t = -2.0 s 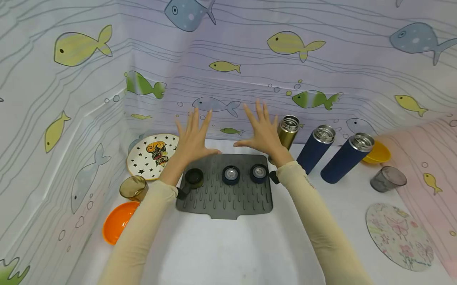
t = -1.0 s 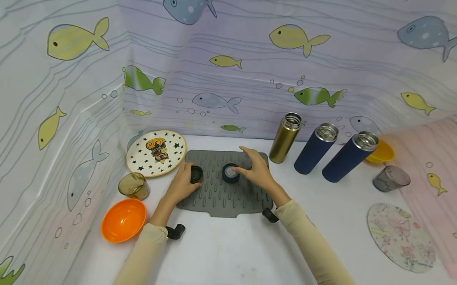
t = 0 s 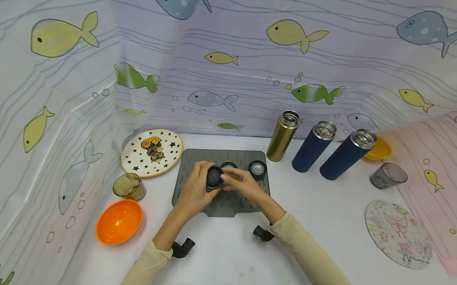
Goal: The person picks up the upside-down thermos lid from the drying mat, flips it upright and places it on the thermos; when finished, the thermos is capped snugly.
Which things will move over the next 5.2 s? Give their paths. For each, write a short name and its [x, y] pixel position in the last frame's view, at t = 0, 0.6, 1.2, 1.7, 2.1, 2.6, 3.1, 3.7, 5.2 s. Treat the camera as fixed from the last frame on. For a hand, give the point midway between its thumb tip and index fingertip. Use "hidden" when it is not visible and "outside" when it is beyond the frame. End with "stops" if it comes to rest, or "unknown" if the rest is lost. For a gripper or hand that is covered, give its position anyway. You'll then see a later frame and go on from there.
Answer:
gold thermos lid: [215, 177] [223, 178] [231, 184] [230, 185] [240, 170] [265, 138] [282, 130] [305, 146] [306, 152]
gold thermos: [282, 136] [282, 136] [282, 136] [282, 136] [282, 136] [284, 136] [288, 151] [294, 170] [293, 172]
left hand: [212, 178] [219, 177] [222, 180] [233, 186] [242, 171] [266, 137] [284, 129] [305, 146] [303, 151]
right hand: [216, 174] [226, 178] [233, 189] [235, 193] [269, 154] [282, 129] [285, 140] [290, 162] [289, 164]

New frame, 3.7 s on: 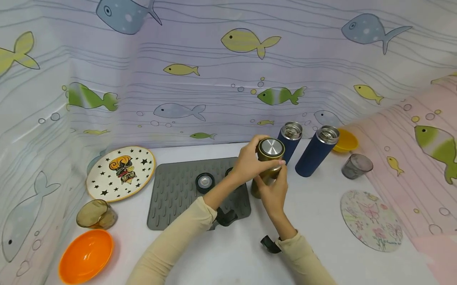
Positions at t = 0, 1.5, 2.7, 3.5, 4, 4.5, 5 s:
gold thermos lid: [270, 150] [272, 155] [270, 156] [270, 157] [264, 132] [258, 120] [258, 120]
gold thermos: [264, 173] [264, 176] [263, 176] [263, 176] [259, 151] [254, 141] [253, 140]
left hand: [272, 149] [271, 154] [272, 156] [271, 158] [235, 154] [196, 173] [205, 184]
right hand: [262, 166] [261, 167] [260, 167] [259, 167] [254, 144] [250, 133] [239, 161]

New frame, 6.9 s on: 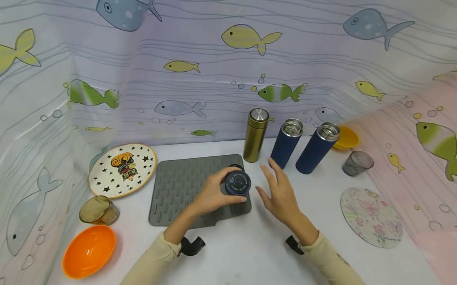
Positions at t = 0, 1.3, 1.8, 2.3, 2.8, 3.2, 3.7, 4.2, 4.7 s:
navy lid with dark top: [236, 184] [276, 150] [281, 157] stops
navy thermos: [286, 144] [272, 179] stops
left hand: [239, 185] [279, 150] [281, 156] [281, 153] [281, 155] [281, 156] [279, 157] stops
right hand: [257, 175] [270, 166] stops

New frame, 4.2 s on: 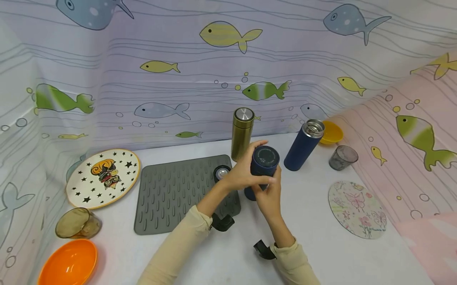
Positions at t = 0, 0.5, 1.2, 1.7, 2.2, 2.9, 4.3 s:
navy lid with dark top: [265, 159] [264, 160] [262, 160] [258, 161] [275, 121] stops
navy lid with silver top: [222, 174] [222, 174] [222, 174] [222, 174] [222, 174] [224, 175] [240, 197]
navy thermos: [258, 180] [254, 182] [256, 183] [247, 185] [266, 143] [275, 138] [275, 138]
left hand: [265, 158] [263, 158] [265, 159] [262, 163] [220, 164] [224, 176] [227, 193]
right hand: [255, 169] [255, 169] [255, 169] [251, 170] [266, 132] [258, 156] [241, 200]

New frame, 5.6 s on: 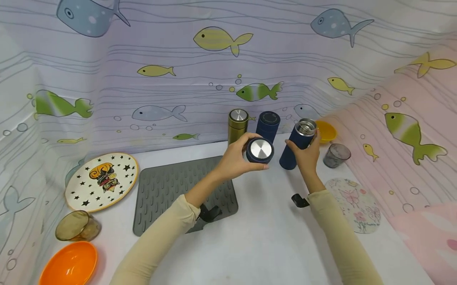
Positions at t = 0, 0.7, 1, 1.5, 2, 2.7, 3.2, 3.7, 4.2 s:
navy thermos: [297, 144] [261, 170] [254, 173] stops
left hand: [261, 153] [260, 143] [261, 147] [262, 148] [262, 147] [261, 146] [262, 150] stops
right hand: [299, 134] [257, 157] [251, 162] stops

